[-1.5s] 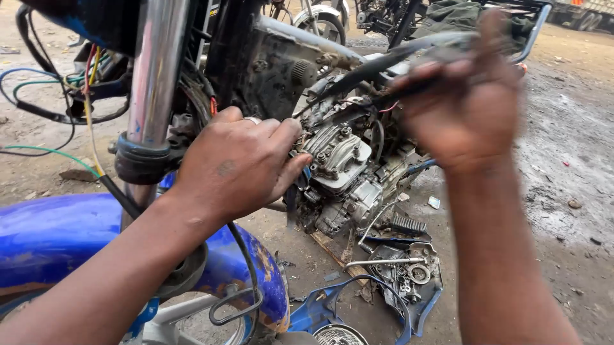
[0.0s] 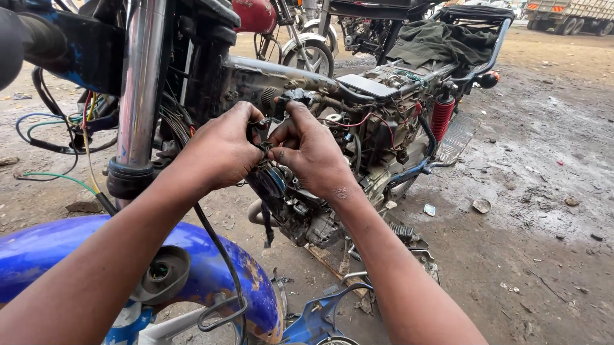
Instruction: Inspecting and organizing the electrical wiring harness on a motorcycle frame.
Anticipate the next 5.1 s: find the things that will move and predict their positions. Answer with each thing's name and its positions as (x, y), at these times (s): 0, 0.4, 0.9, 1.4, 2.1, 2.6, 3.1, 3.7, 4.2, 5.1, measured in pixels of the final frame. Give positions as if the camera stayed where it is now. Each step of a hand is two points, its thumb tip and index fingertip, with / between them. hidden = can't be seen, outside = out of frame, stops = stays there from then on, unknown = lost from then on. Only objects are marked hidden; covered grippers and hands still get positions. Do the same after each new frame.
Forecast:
wiring harness: (265, 146) (272, 151) (271, 155) (271, 156) (278, 151) (284, 149) (280, 155) (280, 150) (271, 144) (265, 148)
black electrical tape strip: (267, 218) (259, 213) (264, 117) (240, 126) (296, 154) (259, 234) (265, 247) (283, 258) (266, 228) (221, 218)
left hand: (252, 155)/(262, 130) (260, 155)/(266, 134) (244, 114)/(260, 89) (201, 57)/(197, 57) (316, 257)/(325, 247) (268, 134)/(279, 133) (274, 141)/(285, 134) (266, 148)/(285, 140) (260, 140)/(270, 123) (245, 148)/(261, 128)
right hand: (270, 153)/(276, 105) (298, 159)/(288, 120) (283, 165)/(272, 119) (288, 152)/(292, 145) (298, 141)/(309, 143) (307, 145)/(315, 134) (282, 171)/(295, 175) (298, 164)/(304, 174) (308, 126)/(310, 118) (420, 122)/(420, 125)

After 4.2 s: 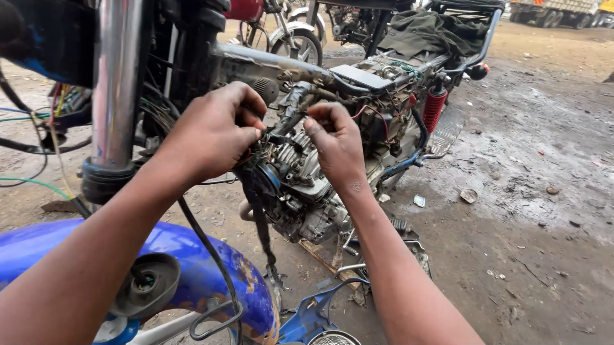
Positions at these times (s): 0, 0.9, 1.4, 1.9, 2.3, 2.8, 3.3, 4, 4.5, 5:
wiring harness: (267, 140) (260, 145) (258, 148) (272, 134) (267, 145) (270, 138) (296, 94) (262, 146) (275, 149) (271, 140)
black electrical tape strip: (263, 230) (213, 218) (294, 135) (353, 135) hidden hidden hidden hidden (279, 136) (270, 122)
left hand: (255, 136)/(265, 118) (238, 145)/(256, 123) (234, 152)/(259, 131) (270, 143)/(261, 132) (256, 127)/(272, 111) (267, 130)/(275, 103) (308, 131)/(322, 135) (253, 138)/(259, 116) (267, 133)/(276, 119) (274, 142)/(263, 114)
right hand: (305, 121)/(307, 112) (420, 115)/(420, 118) (321, 129)/(319, 130) (334, 159)/(346, 158) (274, 141)/(271, 137) (284, 121)/(284, 118) (306, 110)/(302, 115) (268, 145)/(262, 135) (283, 140)/(290, 139) (277, 126)/(278, 113)

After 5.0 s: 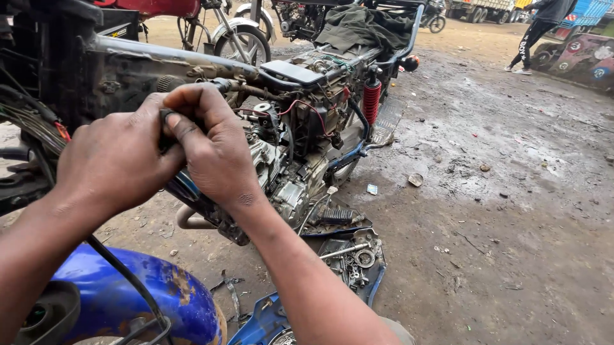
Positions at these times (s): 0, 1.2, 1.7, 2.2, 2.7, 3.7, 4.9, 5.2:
wiring harness: (171, 136) (170, 134) (143, 143) (164, 144) (190, 113) (173, 135) (177, 137) (181, 129)
black electrical tape strip: (167, 117) outside (104, 194) hidden hidden hidden hidden hidden
left hand: (176, 138)/(166, 109) (156, 141)/(146, 105) (30, 193)/(42, 167) outside (176, 127)/(174, 96) (161, 122)/(168, 103) (155, 119)/(152, 93) (157, 122)/(174, 111)
right hand: (172, 121)/(168, 106) outside (162, 124)/(148, 117) (174, 135)/(176, 136) (185, 127)/(185, 126) (184, 135)/(181, 125) (188, 135)/(192, 139) (184, 132)/(177, 135)

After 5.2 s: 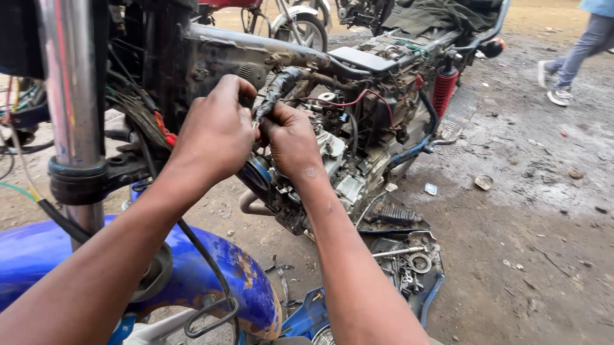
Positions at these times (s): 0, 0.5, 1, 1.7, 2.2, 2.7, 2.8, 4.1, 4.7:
wiring harness: (258, 119) (262, 113) (288, 88) (269, 131) (257, 132) (264, 125) stops
black electrical tape strip: hidden hidden hidden hidden (284, 147) hidden hidden (243, 174) (240, 169)
left hand: (239, 112)/(254, 101) (256, 104)/(243, 79) (298, 145)/(292, 114) (257, 122)/(265, 92) (301, 175)/(316, 166) (248, 107)/(258, 102) (249, 111)/(255, 100) (247, 104)/(253, 91) (256, 115)/(261, 99)
right hand: (259, 122)/(253, 125) (262, 109)/(263, 119) (268, 117)/(282, 128) (267, 128)/(260, 125) (266, 121)/(272, 127) (262, 125)/(264, 129) (257, 120)/(260, 121) (280, 104)/(276, 113) (270, 123)/(267, 126)

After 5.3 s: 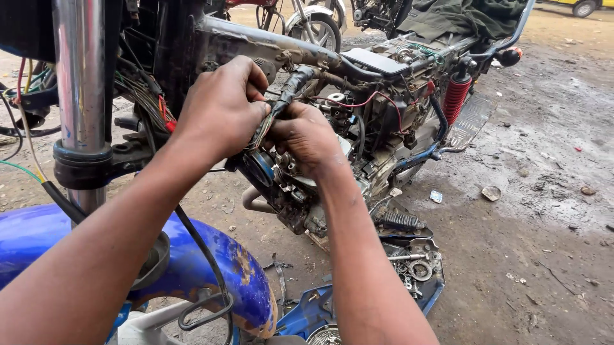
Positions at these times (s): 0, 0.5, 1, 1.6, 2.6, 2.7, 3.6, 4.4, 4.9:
wiring harness: (263, 129) (273, 136) (265, 132) (277, 120) (278, 108) (276, 114) (283, 110) (288, 113) (284, 86)
black electrical tape strip: (233, 163) (285, 146) (281, 160) hidden hidden hidden hidden (300, 217) hidden
left hand: (258, 105)/(264, 93) (294, 179)/(302, 170) (322, 208)/(322, 206) (265, 118)/(275, 89) (268, 116)/(283, 84) (262, 106)/(284, 83) (299, 159)/(312, 112) (281, 108)/(278, 90) (294, 116)/(310, 75)
right hand: (262, 132)/(263, 120) (278, 106)/(272, 119) (271, 134)/(270, 116) (267, 122)/(274, 125) (277, 116)/(281, 117) (268, 126)/(263, 113) (295, 117)/(306, 121) (277, 128)/(280, 121) (297, 69)/(301, 93)

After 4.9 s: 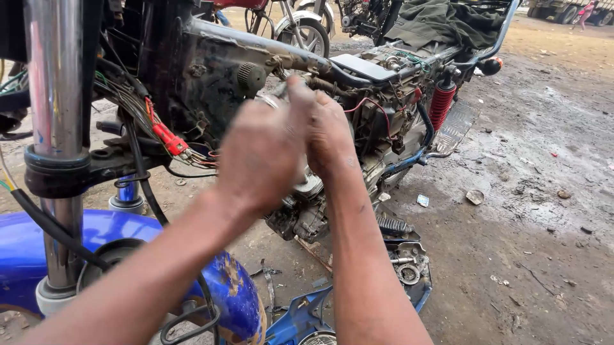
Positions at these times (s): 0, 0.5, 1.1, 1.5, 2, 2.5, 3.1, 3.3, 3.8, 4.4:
wiring harness: (278, 94) (280, 127) (290, 125) (291, 120) (267, 136) (283, 130) (285, 98) (275, 134) (270, 130) (282, 124)
black electrical tape strip: hidden hidden (262, 242) (279, 228) (301, 211) (278, 230) (300, 187) (310, 167) (306, 230) (288, 244)
left hand: (289, 125)/(305, 85) (308, 158)/(315, 129) (280, 109)/(278, 91) (284, 113)/(280, 100) (314, 318)/(319, 285) (266, 125)/(283, 99) (299, 132)/(307, 129) (323, 221)/(336, 207) unknown
right hand: (291, 78)/(295, 101) (293, 124)/(296, 121) (269, 136)/(273, 128) (295, 122)/(297, 118) (288, 133)/(290, 122) (269, 145)/(273, 138) (298, 105)/(297, 102) (294, 121)/(297, 126) (286, 122)/(287, 132) (272, 136)/(276, 149)

